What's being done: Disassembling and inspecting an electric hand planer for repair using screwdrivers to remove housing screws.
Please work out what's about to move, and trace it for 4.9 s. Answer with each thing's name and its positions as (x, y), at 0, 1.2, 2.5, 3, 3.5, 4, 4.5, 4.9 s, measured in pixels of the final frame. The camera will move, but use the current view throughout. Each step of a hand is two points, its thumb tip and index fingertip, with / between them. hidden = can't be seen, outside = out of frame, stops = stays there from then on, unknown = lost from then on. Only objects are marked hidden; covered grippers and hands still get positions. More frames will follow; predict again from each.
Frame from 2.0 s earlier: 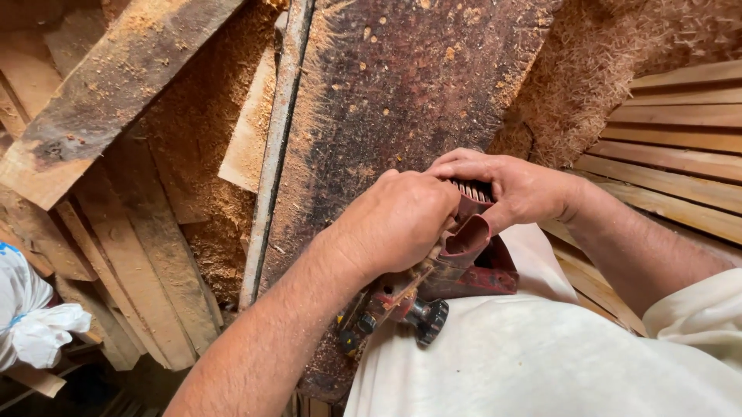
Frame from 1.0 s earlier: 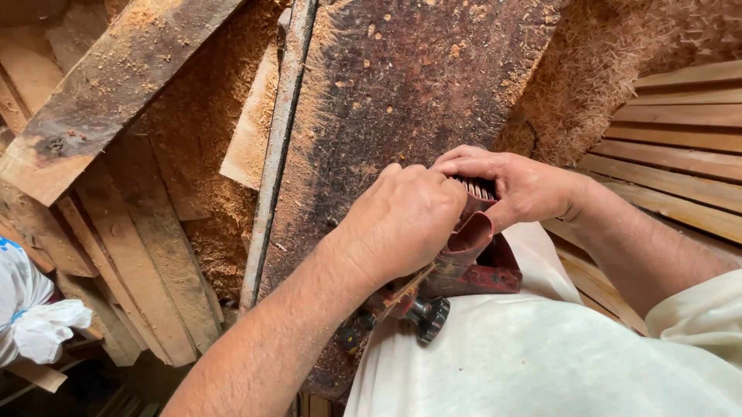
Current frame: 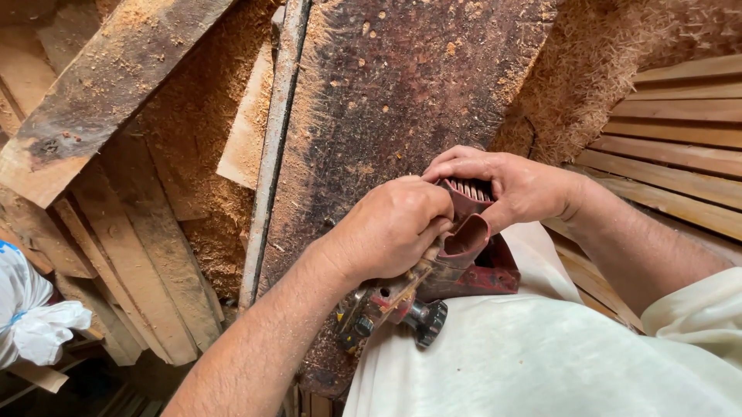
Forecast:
red electric hand planer: (446, 261) (442, 259) (438, 258) (440, 261) (437, 267) (439, 271) (354, 260) (322, 277)
left hand: (447, 221)/(447, 225) (446, 218)/(433, 222) (443, 217)/(431, 223) (444, 222)/(436, 227) (434, 227)/(430, 229) (447, 229)/(443, 234) (456, 250)/(452, 240) (377, 314)/(390, 301)
right hand: (468, 247)/(421, 181) (468, 240)/(423, 187) (464, 235)/(420, 183) (467, 236)/(424, 186) (468, 236)/(422, 179) (471, 231)/(425, 174) (445, 250)/(428, 188) (410, 292)/(424, 239)

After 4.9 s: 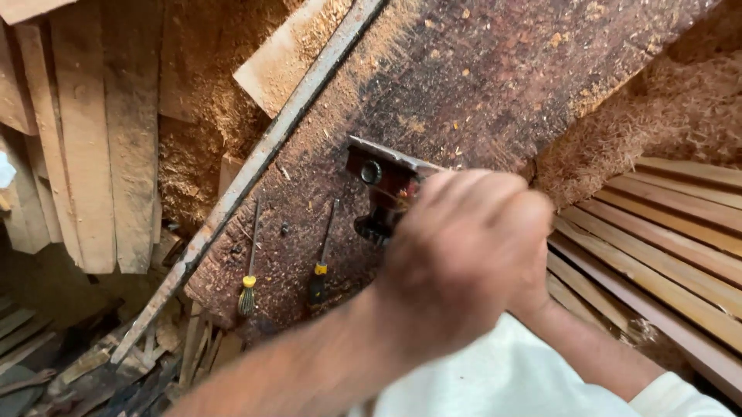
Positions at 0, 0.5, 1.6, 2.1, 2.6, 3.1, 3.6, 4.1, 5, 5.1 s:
red electric hand planer: (392, 191) (398, 245) (463, 218) (503, 263) (484, 272) (486, 270) (486, 278) stops
left hand: (512, 221)/(520, 216) (364, 166)/(371, 161) (435, 273)/(433, 270) (424, 290)/(423, 287) (424, 284)/(421, 279) (412, 273)/(420, 284) (421, 286)/(419, 287) (419, 284)/(420, 295) stops
right hand: (450, 249)/(491, 199) (452, 295)/(474, 222) (459, 251)/(505, 180) (474, 279)/(565, 249) (463, 330)/(549, 267) (451, 330)/(542, 271) (453, 333)/(537, 280) (445, 338)/(534, 289) (451, 327)/(535, 284) (451, 328)/(528, 279)

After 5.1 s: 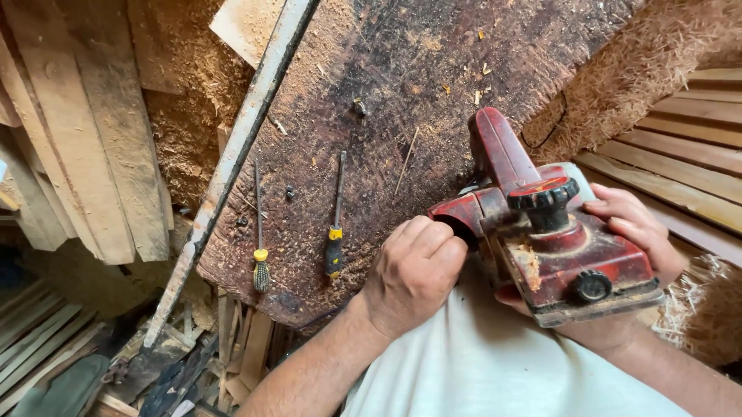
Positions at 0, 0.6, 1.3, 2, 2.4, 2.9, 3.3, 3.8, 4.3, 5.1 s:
red electric hand planer: (537, 226) (540, 228) (531, 232) (550, 220) (546, 221) (531, 224) (559, 208) (546, 216) (550, 211) (573, 196)
left hand: (463, 240)/(454, 254) (448, 243)/(444, 247) (453, 245)/(444, 268) (434, 240)/(436, 247) (455, 241)/(449, 247) (448, 237)/(446, 247) (434, 236)/(438, 241) (453, 238)/(445, 266) (439, 231)/(442, 240) (418, 218)/(419, 231)
right hand: (500, 290)/(607, 216) (502, 294)/(622, 226) (494, 301)/(606, 227) (517, 286)/(626, 202) (512, 288)/(611, 203) (494, 292)/(618, 223) (527, 274)/(648, 189) (513, 289)/(616, 202) (516, 284)/(621, 193) (537, 240)/(620, 199)

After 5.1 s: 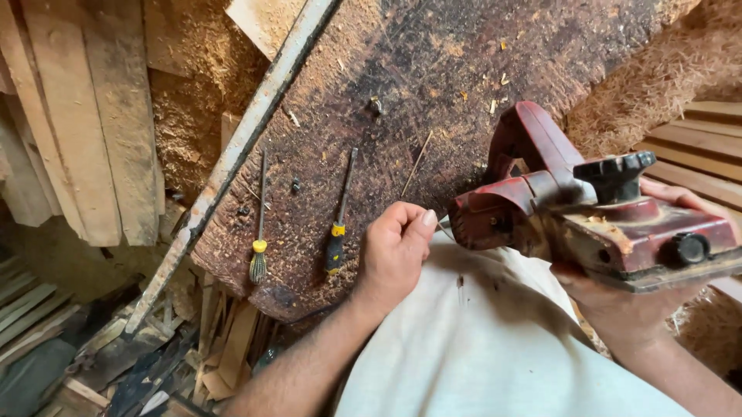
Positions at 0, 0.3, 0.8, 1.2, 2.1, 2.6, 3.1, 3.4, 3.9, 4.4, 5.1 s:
red electric hand planer: (586, 206) (579, 209) (573, 214) (575, 216) (571, 215) (572, 215) (574, 213) (573, 214) (571, 211) (571, 219) (589, 213)
thin metal pin: (445, 232) hidden hidden hidden hidden hidden hidden hidden hidden hidden (474, 236)
left hand: (431, 217)/(430, 230) (473, 233)/(467, 233) (475, 233)/(472, 234) (477, 237)/(471, 254) (472, 240)/(459, 251) (477, 239)/(460, 251) (477, 236)/(463, 247) (470, 235)/(469, 253) (469, 235)/(464, 236) (472, 233)/(471, 244) (461, 238)/(463, 244)
right hand: (548, 247)/(631, 212) (541, 274)/(663, 198) (529, 289)/(666, 212) (527, 289)/(668, 216) (522, 286)/(668, 213) (521, 287)/(667, 222) (523, 286)/(670, 217) (525, 285)/(670, 218) (525, 287)/(673, 213) (525, 293)/(662, 226) (548, 278)/(689, 208)

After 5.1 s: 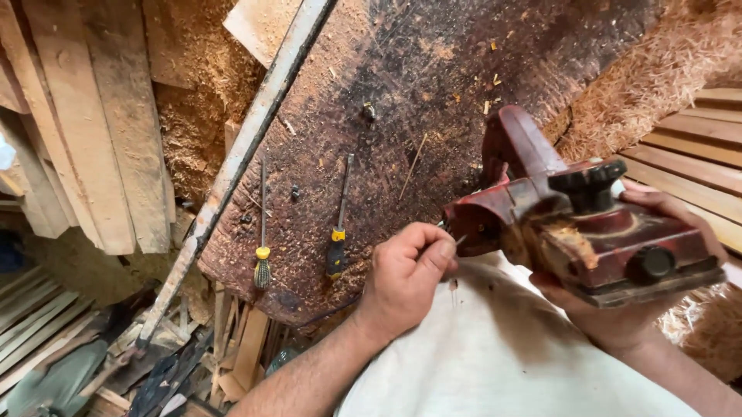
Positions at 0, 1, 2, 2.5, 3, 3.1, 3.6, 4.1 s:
red electric hand planer: (570, 215) (556, 222) (556, 191) (551, 193) (529, 181) (534, 186) (540, 183) (536, 168)
left hand: (447, 243)/(451, 248) (470, 251)/(464, 254) (465, 243)/(459, 257) (435, 218)/(452, 217) (451, 215)/(452, 221) (455, 209)/(452, 214) (453, 211)/(457, 217) (376, 234)/(382, 238)
right hand: (532, 281)/(667, 209) (514, 288)/(652, 221) (514, 236)/(656, 193) (512, 243)/(648, 189) (485, 239)/(608, 176) (490, 241)/(626, 176) (503, 237)/(629, 181) (518, 199)/(639, 134)

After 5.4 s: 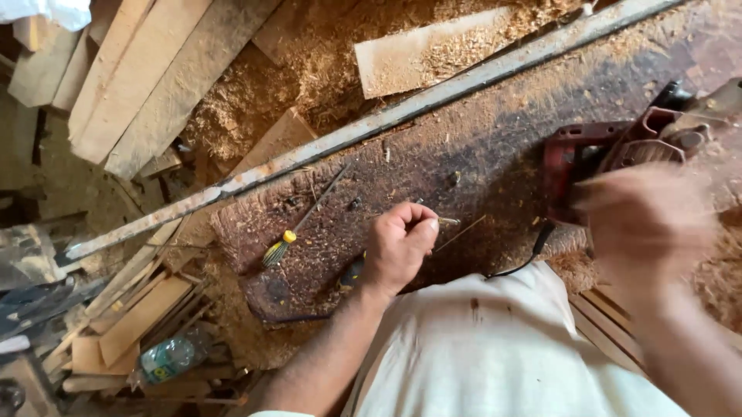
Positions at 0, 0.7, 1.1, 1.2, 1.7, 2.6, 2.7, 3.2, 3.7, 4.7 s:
small carbon brush with spring: (449, 220) (485, 257) (467, 294) (464, 301) (482, 329) (482, 330) (481, 332) (481, 336) (479, 332) (476, 324)
left hand: (432, 224)/(435, 227) (435, 244)/(441, 228) (466, 307)/(467, 284) (464, 309)/(466, 295) (476, 330)/(482, 324) (474, 329)/(480, 323) (472, 329)/(482, 325) (466, 332)/(472, 333) (488, 336)/(503, 332) (464, 321)/(455, 328)
right hand: (593, 185)/(576, 191) (483, 264)/(484, 253) (468, 300)/(475, 291) (466, 306)/(471, 301) (474, 324)/(470, 319) (473, 330)/(479, 326) (476, 331)/(479, 329) (479, 334)/(480, 337) (485, 322)/(484, 328) (478, 316)/(478, 319)

